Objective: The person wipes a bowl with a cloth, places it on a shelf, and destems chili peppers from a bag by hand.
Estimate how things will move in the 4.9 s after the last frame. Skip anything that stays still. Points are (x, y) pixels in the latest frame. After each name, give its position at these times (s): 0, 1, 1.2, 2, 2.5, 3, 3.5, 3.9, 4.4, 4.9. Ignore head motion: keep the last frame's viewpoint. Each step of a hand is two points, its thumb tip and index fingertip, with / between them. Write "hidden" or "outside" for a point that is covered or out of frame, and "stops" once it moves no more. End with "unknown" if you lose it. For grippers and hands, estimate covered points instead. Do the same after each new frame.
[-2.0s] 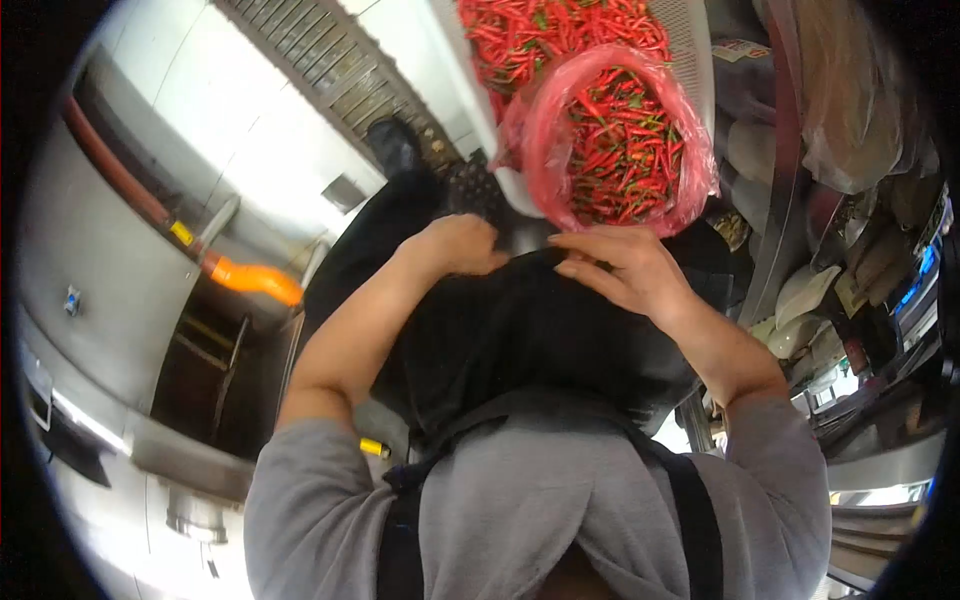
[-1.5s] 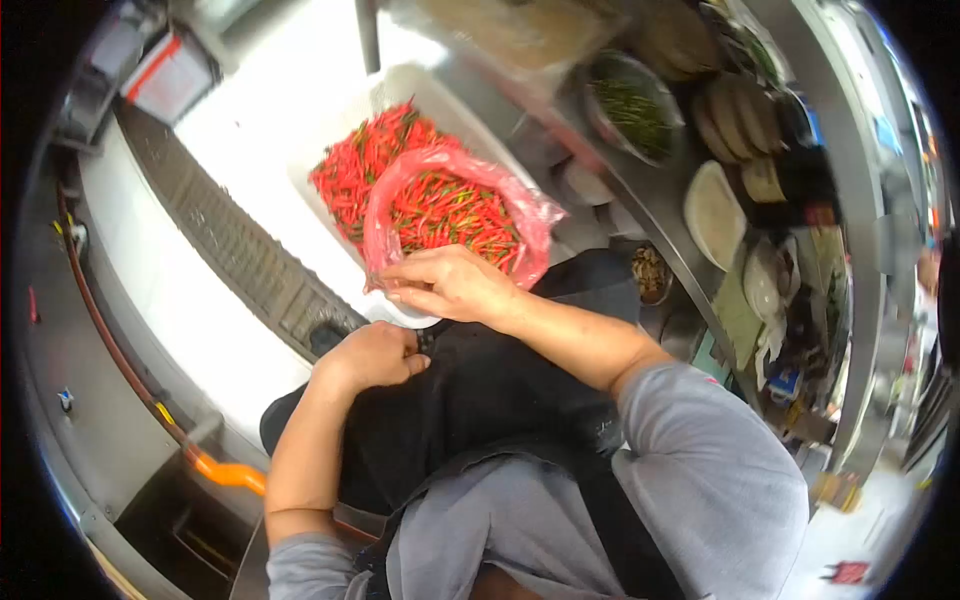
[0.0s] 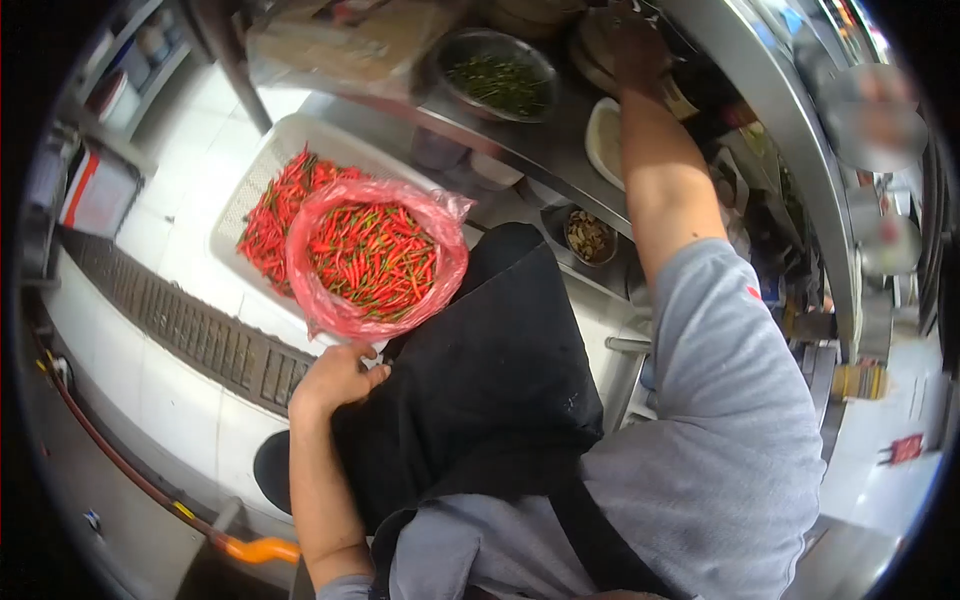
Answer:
beige bowl-shaped ceramic lid: (612, 42) (338, 328) (377, 358) (485, 349) (549, 331) (470, 357) (436, 367) (367, 391) (319, 393) (244, 386)
left hand: (383, 372)/(370, 362) (259, 287)/(320, 232) (345, 340)/(355, 299) (393, 349)/(373, 301) (507, 370)/(498, 319) (399, 364)/(404, 318) (389, 367)/(371, 333) (315, 389)/(299, 356) (268, 392)/(260, 360) (198, 392)/(200, 360)
right hand: (614, 15)/(627, 24) (370, 298)/(402, 287) (371, 295)/(375, 262) (500, 297)/(468, 279) (568, 260)/(531, 245) (513, 260)/(480, 249) (444, 336)/(461, 256) (488, 293)/(491, 254) (430, 295)/(430, 226) unknown

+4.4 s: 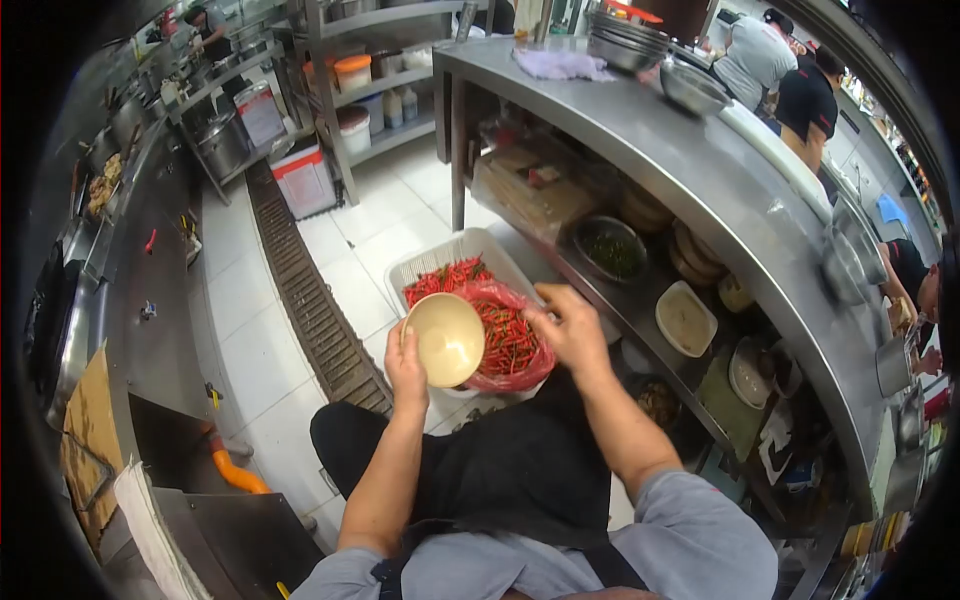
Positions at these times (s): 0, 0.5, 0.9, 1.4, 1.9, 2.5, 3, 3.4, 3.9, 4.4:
beige bowl-shaped ceramic lid: (444, 339) (414, 310) (412, 335) (446, 329) (445, 353) (403, 517) (378, 534) (334, 543) (307, 559) (358, 573)
left hand: (411, 329)/(415, 317) (373, 301)/(384, 292) (380, 322)/(388, 315) (425, 333)/(437, 323) (419, 355)/(423, 340) (383, 534)/(372, 516) (372, 567)/(364, 555) (333, 564)/(322, 550) (309, 583)/(281, 570) (318, 582)/(300, 562)
right hand: (527, 314)/(541, 287) (531, 65)/(542, 60) (540, 71)/(545, 65) (639, 521)/(644, 522) (648, 465)/(651, 457) (367, 484)/(352, 476) outside outside outside (305, 565)/(296, 565)

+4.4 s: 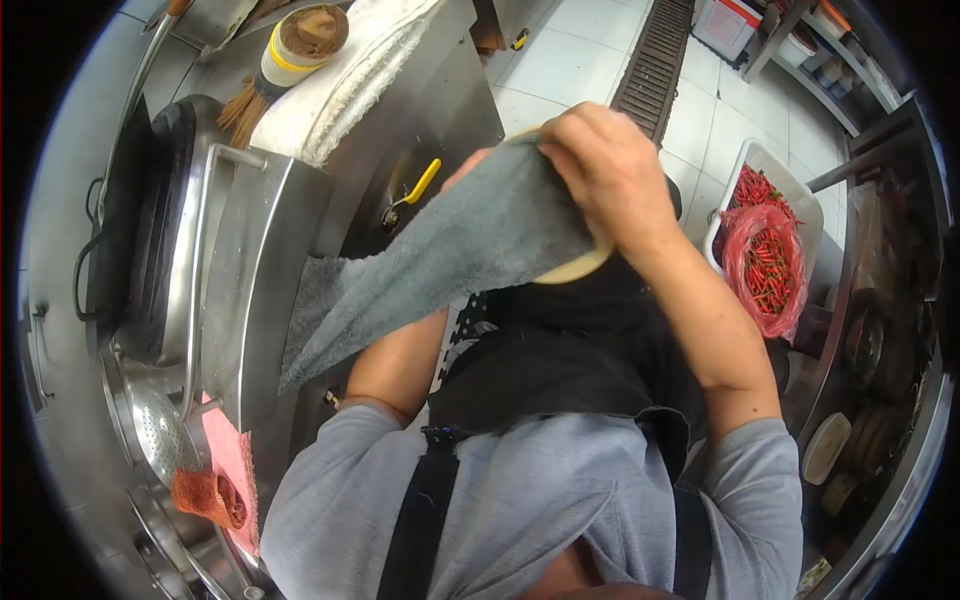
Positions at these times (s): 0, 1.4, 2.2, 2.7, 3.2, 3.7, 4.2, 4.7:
beige bowl-shaped ceramic lid: (558, 225) (506, 121) (678, 224) (671, 230) (815, 394) (821, 496) (833, 449) (826, 447)
gray cloth: (458, 243) (436, 273) (437, 318) (437, 318) hidden hidden hidden hidden
left hand: (514, 183)/(520, 154) (449, 161)/(436, 79) (671, 193)/(680, 199) (618, 159)/(637, 176) (534, 285)/(524, 293) (723, 247)/(718, 242) (730, 276)/(725, 274) (746, 254)/(747, 250)
right hand: (554, 151)/(557, 137) (570, 158)/(569, 146) (728, 249)/(716, 224) (725, 258)/(708, 228) (827, 436)/(834, 413) (822, 524)/(830, 523) (844, 454)/(857, 449) (837, 448)/(850, 446)

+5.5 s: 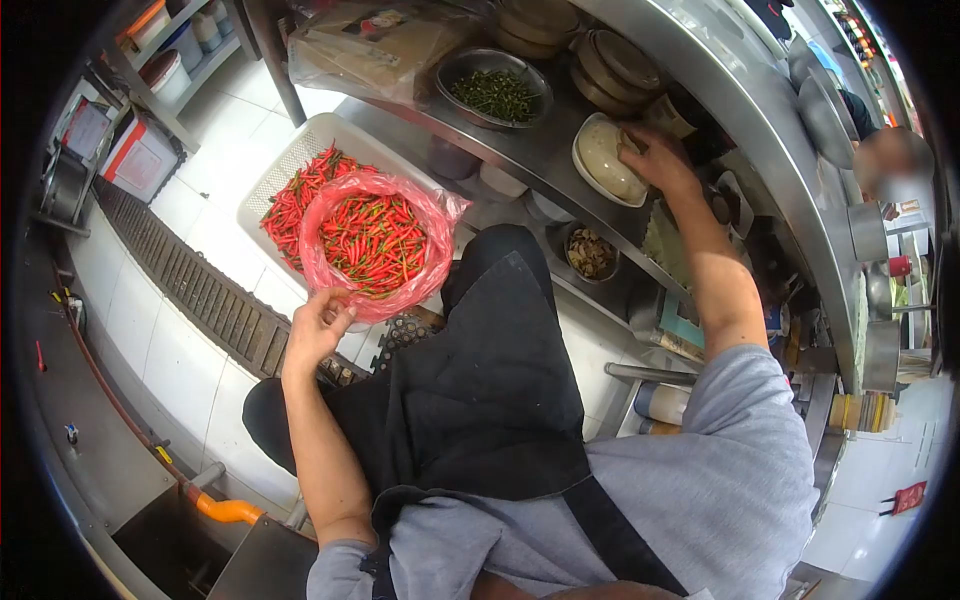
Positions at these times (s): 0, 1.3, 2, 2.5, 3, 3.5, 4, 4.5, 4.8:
small handful of red chili peppers: hidden hidden hidden hidden (344, 208) (381, 200) (409, 200) (441, 200) (414, 199)
left hand: (351, 311)/(347, 298) (302, 305)/(302, 297) (361, 248)/(354, 225) (333, 223)/(333, 221) (340, 211)/(344, 194) (369, 196)/(369, 181) (386, 178)/(384, 175) (428, 180)/(427, 182) (397, 184)/(398, 183)
right hand: (621, 150)/(623, 124) (568, 342)/(552, 305) (499, 248)/(497, 240) (483, 232)/(482, 224) (390, 210)/(391, 199) (397, 210)/(398, 205) (414, 206)/(412, 209) (459, 211)/(456, 215) (436, 215)/(433, 220)

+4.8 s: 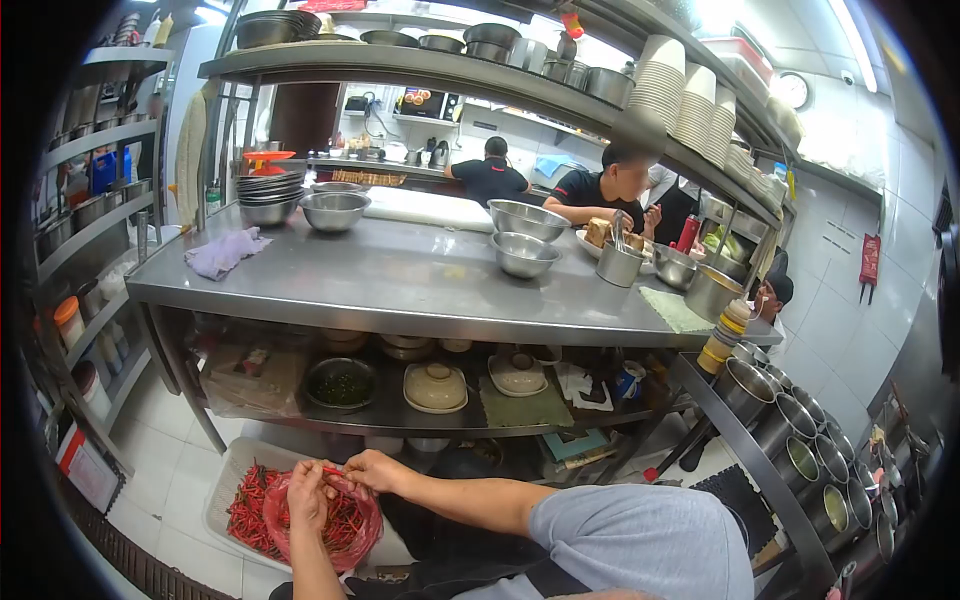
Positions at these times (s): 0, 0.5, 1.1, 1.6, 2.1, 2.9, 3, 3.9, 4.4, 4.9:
small handful of red chili peppers: (330, 471) (320, 478) (265, 492) hidden hidden hidden hidden hidden hidden hidden
green chili stems: hidden hidden hidden hidden hidden (329, 487) (328, 483) (322, 498) (338, 399) hidden
left hand: (316, 465)/(316, 465) (300, 470)/(302, 468) (255, 476)/(259, 476) (273, 507)/(272, 502) (315, 513)/(310, 515) (283, 489)/(287, 490) (300, 493)/(305, 496) (285, 490)/(294, 496) (273, 490)/(279, 491) (261, 491)/(264, 489)
right hand: (347, 475)/(348, 480) (334, 479)/(329, 483) (354, 373)/(350, 364) (320, 503)/(312, 500) (333, 505)/(326, 500) (326, 493)/(324, 493) (323, 490)/(321, 490) (324, 499)/(319, 494) (336, 398)/(335, 391) (321, 514)/(316, 506)

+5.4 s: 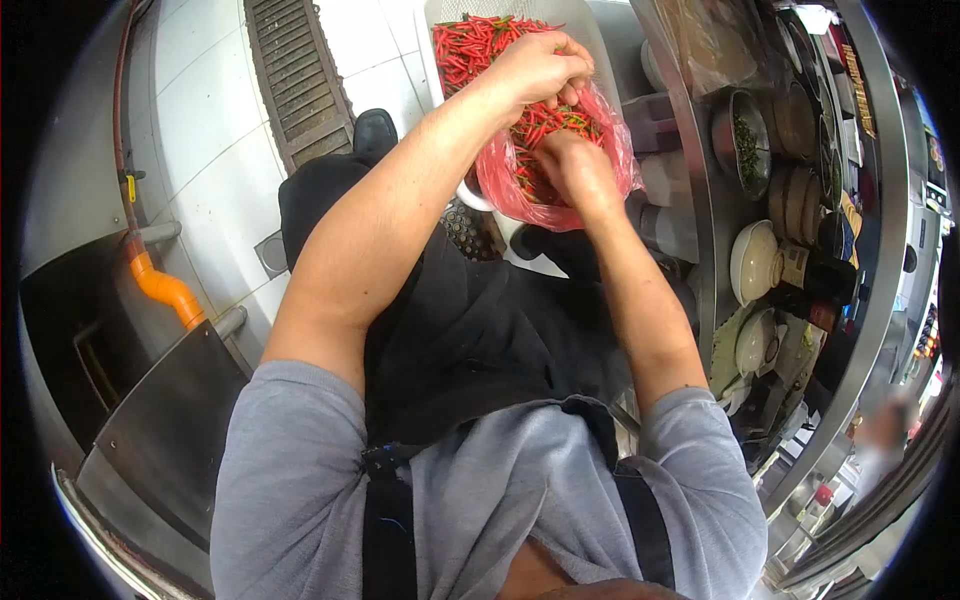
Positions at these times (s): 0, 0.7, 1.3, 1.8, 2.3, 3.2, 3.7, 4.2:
pink plastic bag of chili peppers: (557, 154) (557, 154) (557, 154) (557, 154) (557, 154) (557, 121) (600, 145) (589, 160)
small handful of red chili peppers: (567, 90) (602, 134) (595, 153) (550, 70) hidden hidden hidden hidden
left hand: (591, 67)/(588, 68) (618, 130)/(613, 134) (618, 135)/(603, 144) (574, 61)/(559, 66) (548, 41)/(537, 21) (494, 79)/(493, 74) (574, 96)/(599, 64) (575, 107)/(599, 75)
right hand: (543, 153)/(547, 148) (630, 159)/(625, 156) (614, 176)/(615, 163) (667, 190)/(667, 178) (754, 185)/(761, 172) (634, 136)/(633, 114) (635, 180)/(637, 158) (611, 197)/(616, 178)

